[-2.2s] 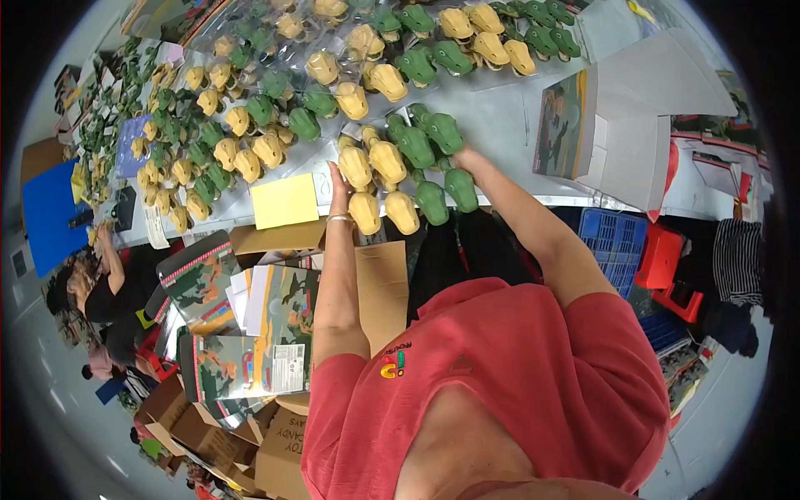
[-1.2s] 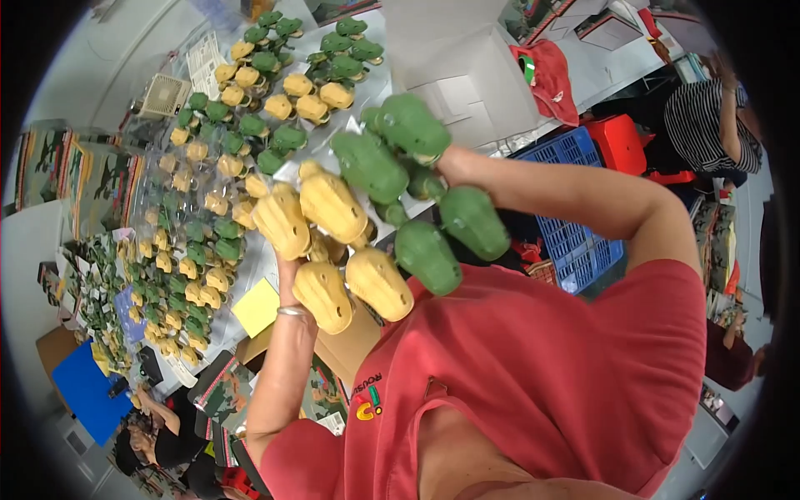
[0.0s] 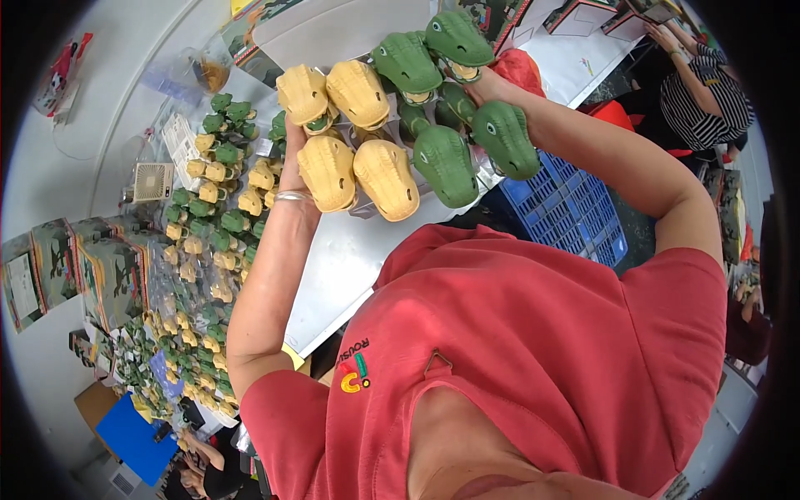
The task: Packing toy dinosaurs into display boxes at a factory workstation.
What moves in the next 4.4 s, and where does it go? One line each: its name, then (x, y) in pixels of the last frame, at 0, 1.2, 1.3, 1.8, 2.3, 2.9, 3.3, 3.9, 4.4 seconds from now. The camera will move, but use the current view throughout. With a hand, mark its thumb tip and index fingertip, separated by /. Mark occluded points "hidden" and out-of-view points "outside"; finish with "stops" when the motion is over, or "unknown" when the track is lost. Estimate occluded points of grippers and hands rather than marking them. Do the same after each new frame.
tray of yellow and green toy dinosaurs: (402, 119) (396, 110) (399, 111) (403, 112) (412, 119) (418, 160) (414, 167) (429, 170) (429, 162)
left hand: (291, 104)/(331, 95) (291, 85)/(332, 71) (298, 83)/(340, 73) (318, 89)/(353, 81) (326, 99)/(357, 92) (343, 142)/(383, 135) (347, 152)/(376, 142) (424, 178)/(384, 145) (428, 179)/(402, 152)
right hand: (439, 57)/(424, 82) (435, 61)/(424, 86) (437, 62)/(424, 84) (447, 65)/(440, 88) (449, 78)/(437, 103) (438, 112)/(426, 134) (431, 115)/(417, 132) (441, 130)/(433, 141) (451, 133)/(444, 140)

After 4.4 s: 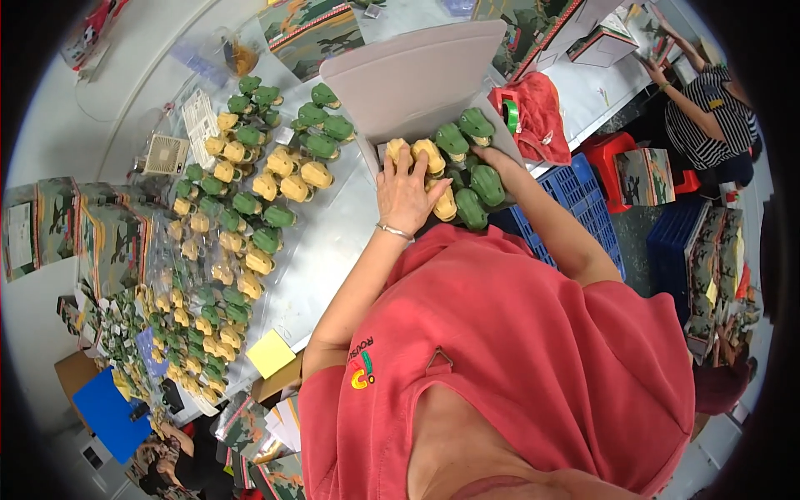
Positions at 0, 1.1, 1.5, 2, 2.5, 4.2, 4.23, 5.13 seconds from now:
dinosaur display box: (435, 150) (435, 150) (427, 159) (433, 155) (442, 172) (444, 156) stops
left hand: (446, 183)/(424, 154) (441, 203)/(432, 161) (396, 180)/(377, 141) (369, 130)/(354, 112) (383, 142)/(376, 125) (441, 220)/(455, 197) (440, 218)/(453, 196) (434, 212)/(450, 195)
right hand: (469, 144)/(461, 151) (501, 169)/(506, 133) (471, 155)/(462, 127) (464, 104)/(454, 82) (497, 127)/(459, 123) (500, 200)/(499, 193) (498, 199)/(498, 191) (506, 146)/(505, 145)

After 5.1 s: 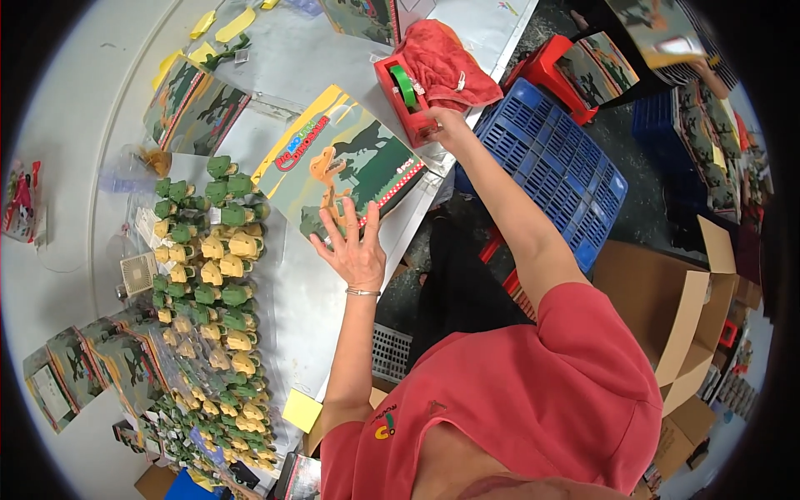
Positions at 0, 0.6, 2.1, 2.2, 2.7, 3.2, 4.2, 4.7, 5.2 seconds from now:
dinosaur display box: (340, 169) (341, 167) (337, 162) (340, 160) (352, 147) (102, 72) (128, 101) (130, 87) (131, 95)
green toy dinosaur with tag: (225, 55) (225, 55) (225, 55) (225, 55) (225, 55) (225, 55) (225, 55) (261, 31) (296, 6)
left hand: (367, 227)/(373, 202) (370, 224)/(375, 200) (384, 210)/(370, 197) (384, 217)/(367, 197) (338, 218)/(306, 208) (75, 129)/(66, 145) (88, 148)/(102, 152) (85, 147)/(99, 151) (110, 161)/(100, 172)
right hand: (424, 114)/(423, 113) (451, 151)/(450, 152) (418, 222)/(440, 177) (439, 203)/(461, 163) (425, 143)/(420, 136) (136, 15)/(148, 16) (188, 84)/(198, 93) (273, 50)/(265, 36) (296, 33)/(302, 16)

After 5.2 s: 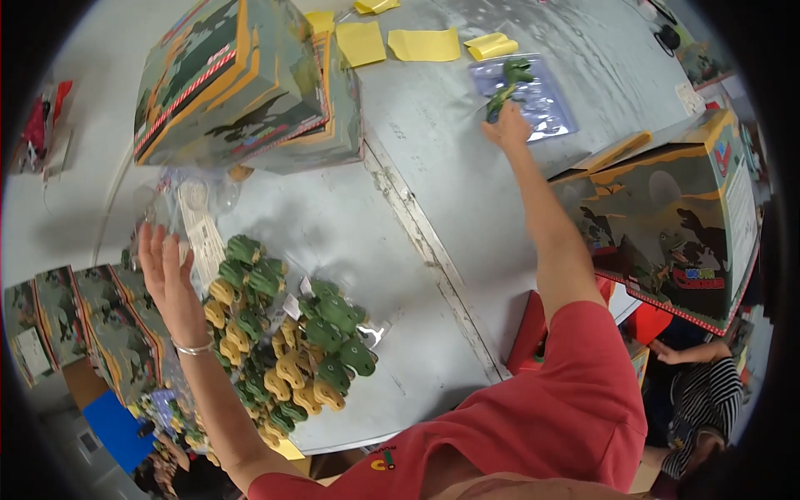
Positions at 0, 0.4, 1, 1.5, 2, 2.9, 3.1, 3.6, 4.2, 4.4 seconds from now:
green toy dinosaur with tag: (505, 90) (422, 85) (434, 98) stops
left hand: (170, 239)/(148, 223) (200, 418)/(182, 404) outside outside outside outside outside outside outside outside
right hand: (483, 126)/(502, 108) (445, 124)/(447, 108) (374, 376)/(364, 364) (390, 462)/(379, 457) (357, 496)/(349, 491) outside outside outside outside outside

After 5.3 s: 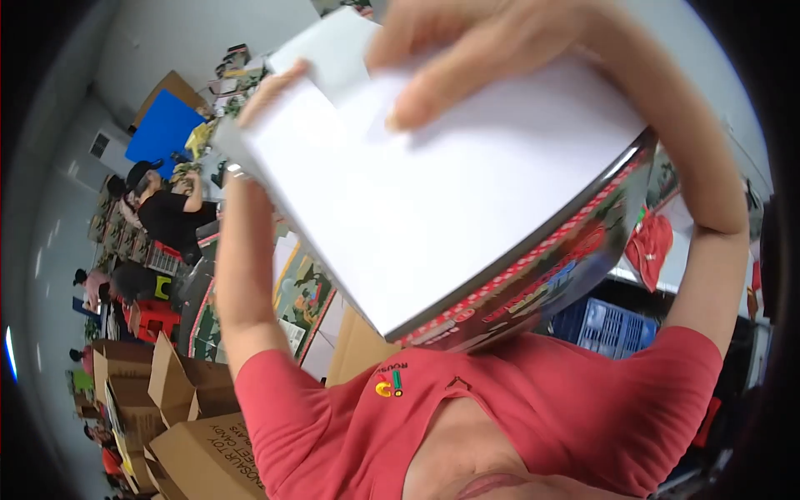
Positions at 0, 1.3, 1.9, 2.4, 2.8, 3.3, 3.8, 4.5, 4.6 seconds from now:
dinosaur display box: (450, 200) (481, 232) (501, 257) (500, 262) (524, 256) (543, 252) (525, 253) stops
left hand: (273, 84)/(290, 82) (405, 182)/(405, 150) (447, 194)/(451, 154) (460, 223)/(475, 191) (469, 217)/(500, 169) (492, 228)/(532, 206) (485, 215)/(502, 197) (484, 183)/(488, 156) (483, 181)/(488, 155)
right hand: (406, 125)/(427, 111) (467, 199)/(475, 207) (492, 195)/(498, 168) (525, 219)/(526, 221) (561, 206)/(566, 176) (600, 223)/(597, 189) (560, 195)/(559, 184) (571, 220)/(582, 184) (573, 211)/(578, 177)

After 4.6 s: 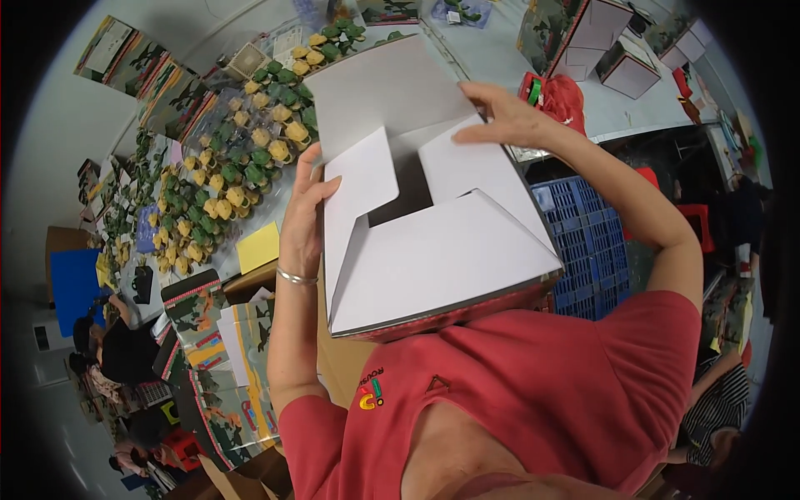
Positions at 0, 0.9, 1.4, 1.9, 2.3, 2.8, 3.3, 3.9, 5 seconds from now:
dinosaur display box: (435, 219) (440, 225) (450, 234) (433, 212) (463, 58) (448, 126) (451, 134) (433, 83) (314, 182)
stack of flat display boxes: (225, 369) (225, 369) (225, 369) (225, 369) (225, 369) (225, 369) (225, 369) (225, 369) (241, 371)
left hand: (338, 178)/(328, 143) (368, 242)/(338, 177) (376, 267)/(338, 179) (326, 251)/(314, 189) (373, 166)/(359, 111) (396, 182)/(383, 165) (401, 170)/(411, 165) (370, 186)/(364, 178) (269, 436)/(269, 438)
right hand: (458, 145)/(444, 99) (448, 202)/(400, 141) (411, 208)/(369, 151) (522, 109)/(495, 124) (586, 64)/(560, 49) (512, 176)/(515, 154) (517, 149)/(515, 149) (416, 109)/(420, 106) (243, 310)/(241, 299)

